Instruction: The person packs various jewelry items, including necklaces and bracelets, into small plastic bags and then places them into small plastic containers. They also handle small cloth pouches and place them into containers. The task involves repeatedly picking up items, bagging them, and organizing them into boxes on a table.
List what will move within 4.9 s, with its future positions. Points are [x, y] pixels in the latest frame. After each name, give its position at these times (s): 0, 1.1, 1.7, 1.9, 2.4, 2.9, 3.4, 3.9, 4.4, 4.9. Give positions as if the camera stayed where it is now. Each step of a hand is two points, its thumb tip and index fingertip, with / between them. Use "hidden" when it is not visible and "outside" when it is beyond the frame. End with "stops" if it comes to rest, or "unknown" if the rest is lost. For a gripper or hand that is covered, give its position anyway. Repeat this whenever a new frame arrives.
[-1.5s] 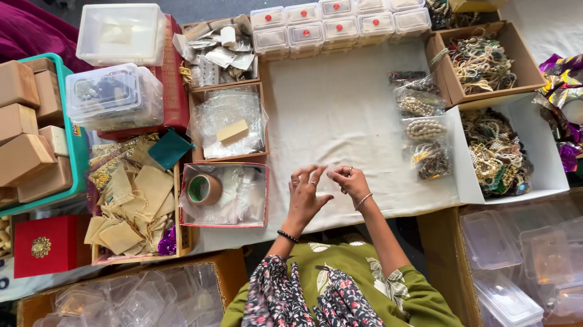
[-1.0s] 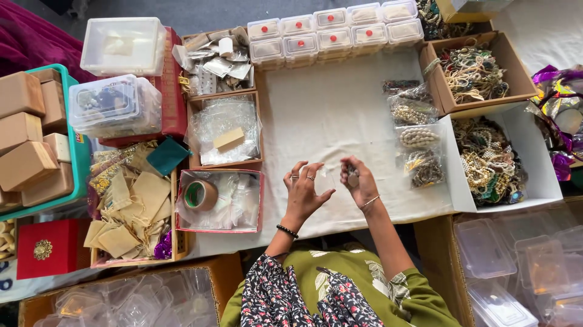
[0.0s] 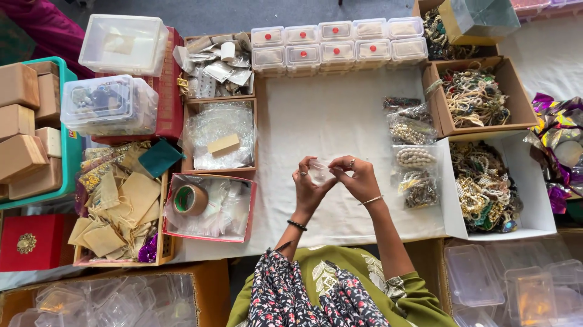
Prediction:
small clear plastic bag: [320, 171] [327, 168] [324, 166] [333, 166] [338, 168] [341, 164] [344, 167] [336, 180] [329, 175] hidden
small dark beaded jewelry piece: [330, 171] [328, 172] [328, 166] [337, 168] [342, 169] [344, 166] [348, 170] [339, 181] hidden hidden
beige cloth drawstring pouch: [139, 195] [139, 195] [139, 195] [139, 195] [139, 195] [140, 196] [270, 163] [302, 163] stops
left hand: [336, 176]/[313, 157] [313, 165]/[320, 162] [302, 165]/[309, 159] [285, 185]/[294, 181] [162, 256]/[155, 252] [131, 216]/[127, 220] [291, 178]/[284, 172] [309, 179]/[306, 179] [315, 180]/[312, 180] [322, 181]/[319, 181]
right hand: [331, 170]/[332, 164] [345, 167]/[338, 164] [332, 163]/[330, 160] [340, 161]/[339, 162] [344, 162]/[344, 163] [348, 160]/[351, 161] [355, 165]/[354, 167] [343, 176]/[341, 177] [337, 170]/[336, 173] [330, 174]/[326, 172]

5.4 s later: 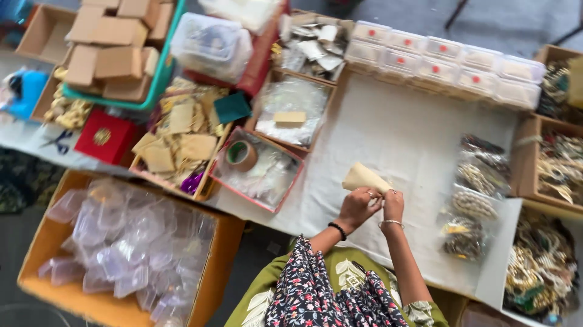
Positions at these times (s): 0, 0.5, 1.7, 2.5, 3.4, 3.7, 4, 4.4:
beige cloth drawstring pouch: [365, 179] [379, 184] [368, 179] [370, 179] [369, 175] [364, 191] [357, 198] [357, 195]
left hand: [381, 199]/[378, 199] [372, 188]/[367, 184] [339, 193]/[341, 189] [353, 199]/[360, 193] [355, 189]/[358, 186] [349, 201]/[353, 199] [343, 195]/[346, 194] [346, 189]/[343, 190]
right hand: [388, 191]/[386, 193] [387, 193]/[383, 182] [378, 209]/[381, 207] [366, 207]/[367, 195] [373, 197]/[373, 193] [373, 205]/[371, 200] [368, 204]/[369, 205] [361, 204]/[362, 197]

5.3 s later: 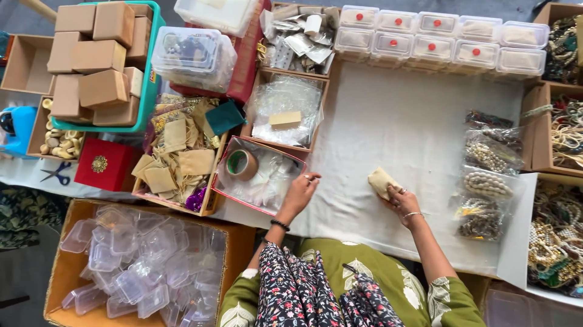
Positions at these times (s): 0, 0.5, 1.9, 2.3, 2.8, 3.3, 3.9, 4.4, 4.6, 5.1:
beige cloth drawstring pouch: [383, 183] [394, 182] [391, 174] [392, 168] [396, 163] [396, 165] [390, 168] [352, 177] [340, 189] [411, 169]
clear hinged plastic container: hidden hidden [178, 217] [215, 226] [215, 226] [215, 226] [215, 226] hidden hidden hidden
clear plastic container with red sticker: hidden hidden hidden [174, 260] [174, 260] [178, 255] [166, 265] [202, 210] [268, 174] [353, 159]
left hand: [316, 181]/[317, 178] [190, 250]/[173, 258] [191, 216]/[197, 205] [212, 242]/[213, 230] [201, 246]/[189, 273] [200, 245]/[204, 263] [169, 270]/[177, 259] [194, 223]/[207, 195] [271, 172]/[266, 156] [363, 172]/[350, 145]
right hand: [389, 186]/[386, 188] [399, 187]/[396, 185] [394, 177]/[394, 174] [394, 171]/[392, 168] [399, 166]/[398, 162] [397, 167]/[399, 164] [392, 170]/[394, 168] [359, 185]/[353, 184] [347, 193]/[334, 182] [415, 185]/[407, 170]

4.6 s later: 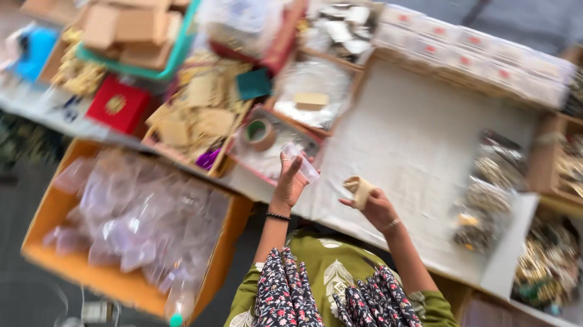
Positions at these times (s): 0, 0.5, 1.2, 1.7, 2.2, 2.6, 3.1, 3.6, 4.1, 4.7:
beige cloth drawstring pouch: [360, 191] [438, 183] [428, 180] [453, 177] [382, 184] [383, 180] [381, 177] [375, 186] hidden hidden
clear plastic container with red sticker: [300, 162] [384, 163] [388, 173] [396, 198] [402, 178] [396, 175] [391, 170] [381, 181] [382, 177] [386, 176]
left hand: [298, 161]/[292, 145] [389, 178]/[377, 150] [391, 189]/[382, 156] [376, 204]/[374, 162] [380, 193]/[377, 162] [380, 180]/[371, 160] [380, 178]/[371, 159] [367, 171]/[369, 162] [365, 171]/[368, 152] [369, 193]/[373, 156]
right hand: [367, 196]/[353, 183] [440, 200]/[432, 184] [439, 194]/[428, 184] [452, 188]/[447, 180] [391, 188]/[389, 196] [387, 185]/[385, 189] [397, 175]/[408, 169] [395, 186]/[395, 169] [393, 186]/[408, 162] [397, 183]/[395, 164]

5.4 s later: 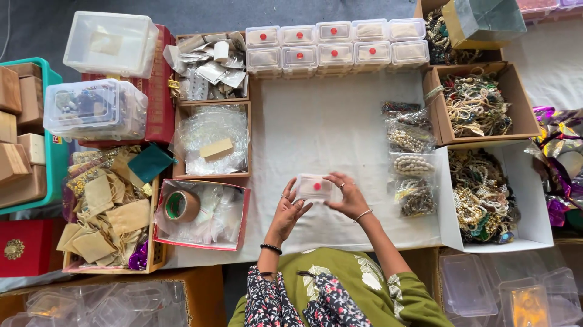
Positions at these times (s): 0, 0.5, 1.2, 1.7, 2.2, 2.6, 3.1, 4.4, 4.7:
clear plastic container with red sticker: [315, 188] [307, 163] [270, 28] [259, 26] stops
left hand: [304, 202]/[294, 178] [291, 200]/[296, 198] [296, 199]/[302, 197] [292, 194]/[297, 192] [284, 187]/[288, 184] [288, 190]/[291, 188] [285, 199]/[287, 196] stops
right hand: [324, 207]/[324, 177] [315, 172]/[307, 149] [277, 62]/[270, 31] [274, 111]/[273, 86] [405, 142]/[404, 140] [477, 116]/[476, 111] [445, 113]/[458, 75] [447, 86]/[441, 76] [481, 61]/[483, 60]

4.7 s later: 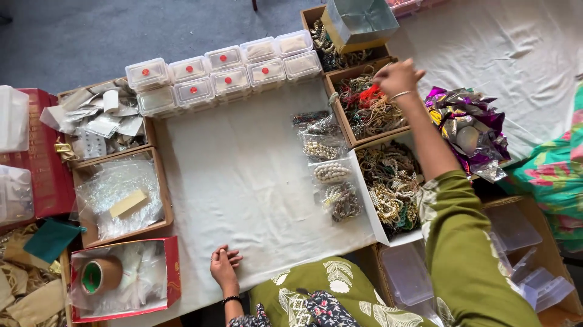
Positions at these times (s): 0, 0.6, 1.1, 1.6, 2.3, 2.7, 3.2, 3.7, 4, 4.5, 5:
necklace with red tassel: [369, 93] [406, 117] stops
thin green and pale beaded strand: hidden [336, 103] [346, 95] [273, 201] [252, 218] [255, 220] [256, 233] [245, 232] [247, 239] [229, 233] [254, 232]
left hand: [220, 249]/[226, 246] [222, 251]/[228, 248] [223, 249]/[229, 246] [258, 195]/[274, 190] [257, 220]/[258, 207] [240, 225]/[243, 220] [239, 230]/[251, 223] [226, 233]/[248, 218] [234, 232]/[256, 234] [226, 238]/[236, 225] [256, 235]/[254, 229]
right hand: [373, 80]/[374, 79] [332, 98]/[334, 87] [343, 86]/[345, 79] [272, 193]/[270, 184] [261, 210]/[259, 204] [270, 211]/[264, 204] [257, 241]/[243, 226] [270, 236]/[266, 232] [256, 226]/[253, 227] [243, 234]/[237, 231] [260, 219]/[252, 218]

